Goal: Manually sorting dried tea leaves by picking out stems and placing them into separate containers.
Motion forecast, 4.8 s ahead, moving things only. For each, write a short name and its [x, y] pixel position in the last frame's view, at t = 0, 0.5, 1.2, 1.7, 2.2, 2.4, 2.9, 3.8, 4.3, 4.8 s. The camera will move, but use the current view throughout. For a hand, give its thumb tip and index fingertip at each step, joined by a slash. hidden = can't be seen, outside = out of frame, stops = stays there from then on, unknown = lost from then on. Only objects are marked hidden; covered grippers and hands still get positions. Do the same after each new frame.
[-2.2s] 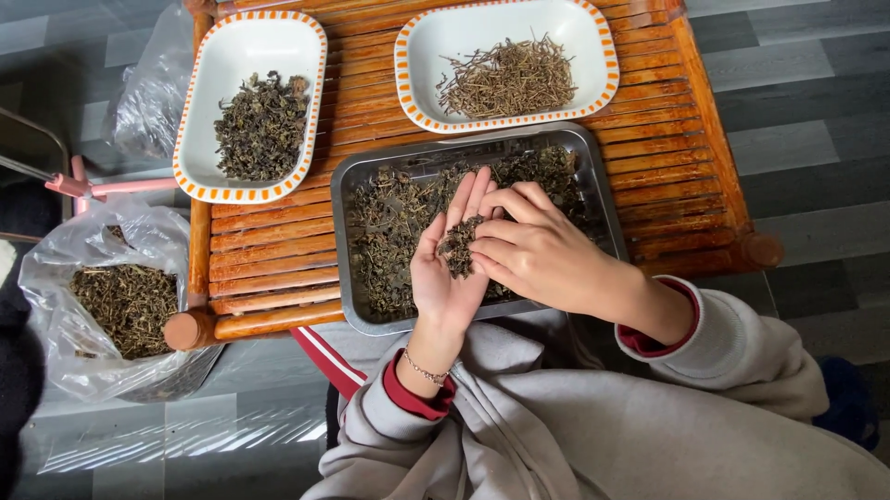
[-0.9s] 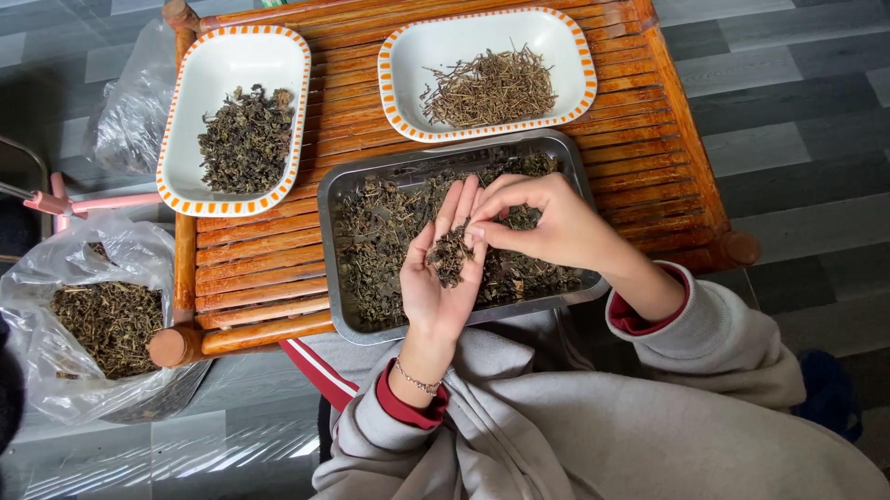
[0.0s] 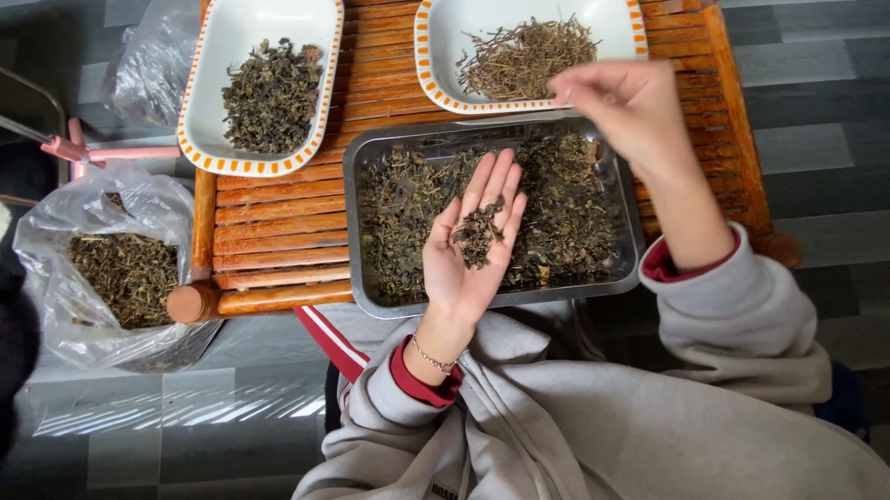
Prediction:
left hand: [460, 200]/[491, 156] [452, 196]/[487, 155] [452, 197]/[492, 157] [453, 198]/[492, 160] [455, 199]/[493, 158] [454, 198]/[491, 156] [451, 196]/[484, 152] [450, 202]/[484, 153] [451, 202]/[486, 157] [460, 210]/[483, 182]
right hand: [560, 89]/[553, 88] [507, 202]/[499, 193] [497, 246]/[495, 226] [507, 227]/[504, 218] [552, 75]/[542, 64] [550, 89]/[538, 72] [484, 245]/[479, 234] [532, 65]/[533, 62] [482, 211]/[478, 202] [476, 222]/[482, 219]

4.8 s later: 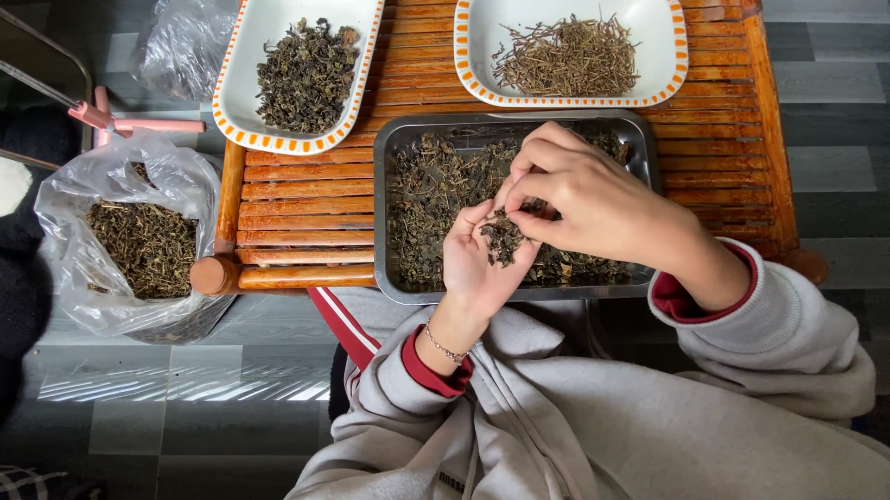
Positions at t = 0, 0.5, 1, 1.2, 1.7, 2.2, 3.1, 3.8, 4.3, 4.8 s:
left hand: [490, 203]/[516, 176] [485, 202]/[523, 153] [488, 201]/[523, 152] [493, 195]/[520, 156] [498, 189]/[513, 162] [494, 191]/[504, 168] [506, 190]/[521, 178] [485, 179]/[523, 153] [482, 183]/[532, 164] [484, 185]/[532, 172]
right hand: [509, 215]/[514, 212] [537, 196]/[536, 191] [545, 173]/[539, 172] [542, 180]/[535, 177] [525, 175]/[523, 177] [519, 174]/[513, 174] [545, 113]/[559, 113] [520, 197]/[515, 185] [520, 212]/[513, 198] [520, 216]/[522, 205]

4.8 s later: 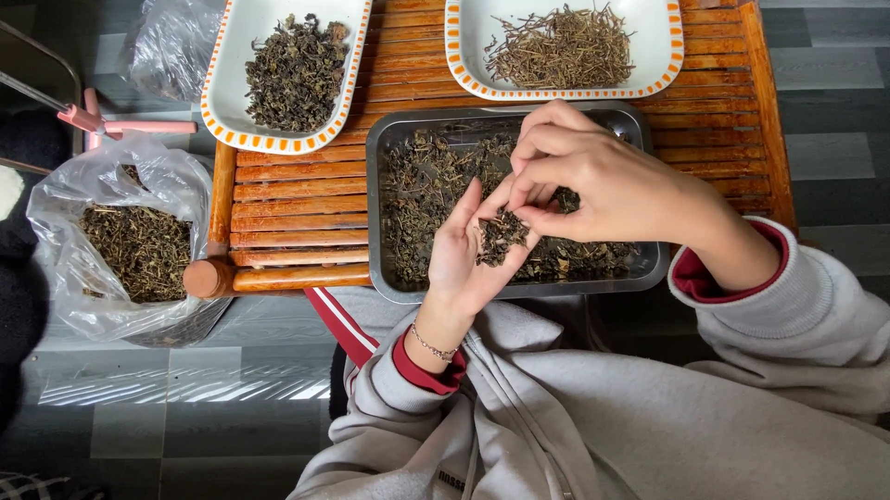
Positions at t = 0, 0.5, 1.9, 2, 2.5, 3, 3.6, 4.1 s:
left hand: [478, 183]/[526, 169] [479, 182]/[530, 166] [509, 188]/[527, 175] [506, 187]/[538, 175] [509, 194]/[519, 196] [493, 186]/[518, 159] [489, 182]/[523, 151] [473, 178]/[521, 154]
right hand: [515, 215]/[516, 204] [534, 177]/[520, 167] [514, 191]/[516, 177] [506, 202]/[511, 177] [512, 195]/[528, 186] [516, 195]/[521, 185] [542, 113]/[554, 114] [528, 182]/[523, 165]

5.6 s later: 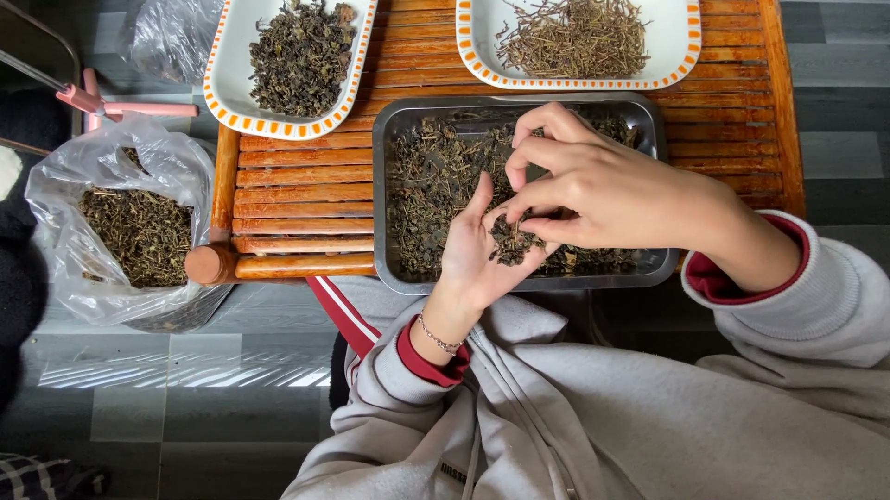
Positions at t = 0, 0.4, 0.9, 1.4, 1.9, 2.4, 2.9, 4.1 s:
handful of dried tea leaves: [512, 242] [517, 246] [519, 246] [515, 233] [494, 219] stops
left hand: [489, 172]/[541, 182] [502, 179]/[541, 190] [517, 178]/[543, 186] [519, 178]/[563, 160] [475, 165]/[522, 127] [467, 166]/[517, 133] [477, 175]/[524, 140] [477, 174]/[527, 138]
right hand: [520, 232]/[513, 220] [522, 234]/[536, 222] [535, 246]/[552, 232] [547, 196]/[541, 188] [595, 16]/[600, 19] [530, 212]/[531, 194] [522, 226]/[512, 200] [537, 172]/[537, 159]

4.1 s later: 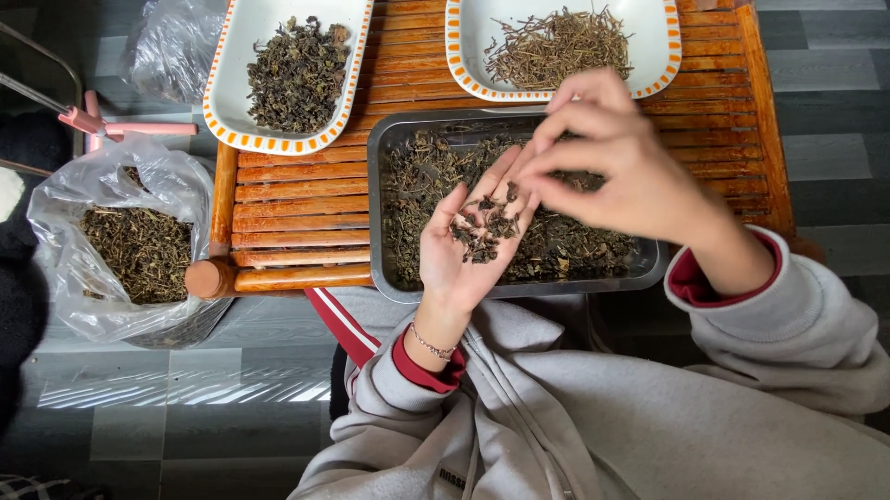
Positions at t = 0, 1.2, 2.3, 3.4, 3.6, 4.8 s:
right hand: [523, 182]/[522, 169] [510, 234]/[503, 208] [544, 137]/[550, 134] [508, 236]/[515, 223] [510, 239]/[517, 226] [574, 41]/[569, 33]

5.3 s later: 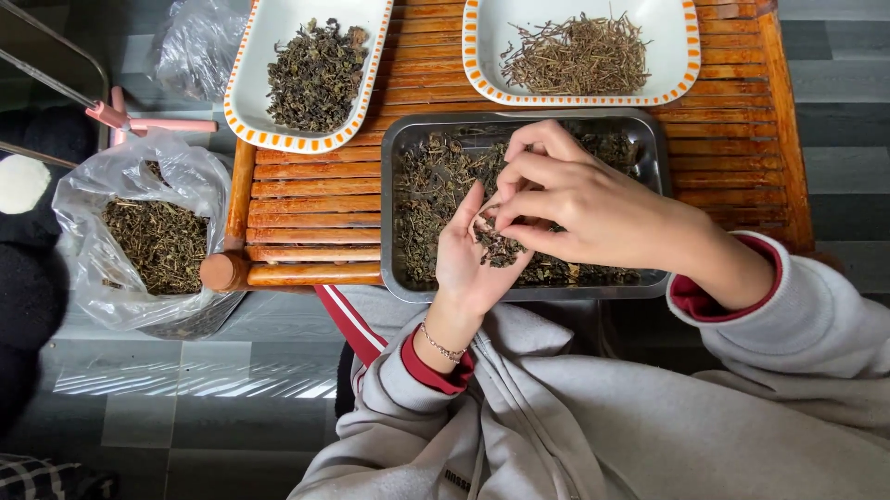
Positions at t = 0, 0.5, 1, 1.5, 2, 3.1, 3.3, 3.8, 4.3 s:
left hand: [481, 182]/[517, 174] [486, 186]/[513, 178] [496, 195]/[491, 209] [495, 192]/[524, 173] [485, 184]/[522, 170] [492, 183]/[518, 172] [496, 186]/[519, 167] [498, 193]/[502, 190] [501, 195]/[511, 184]

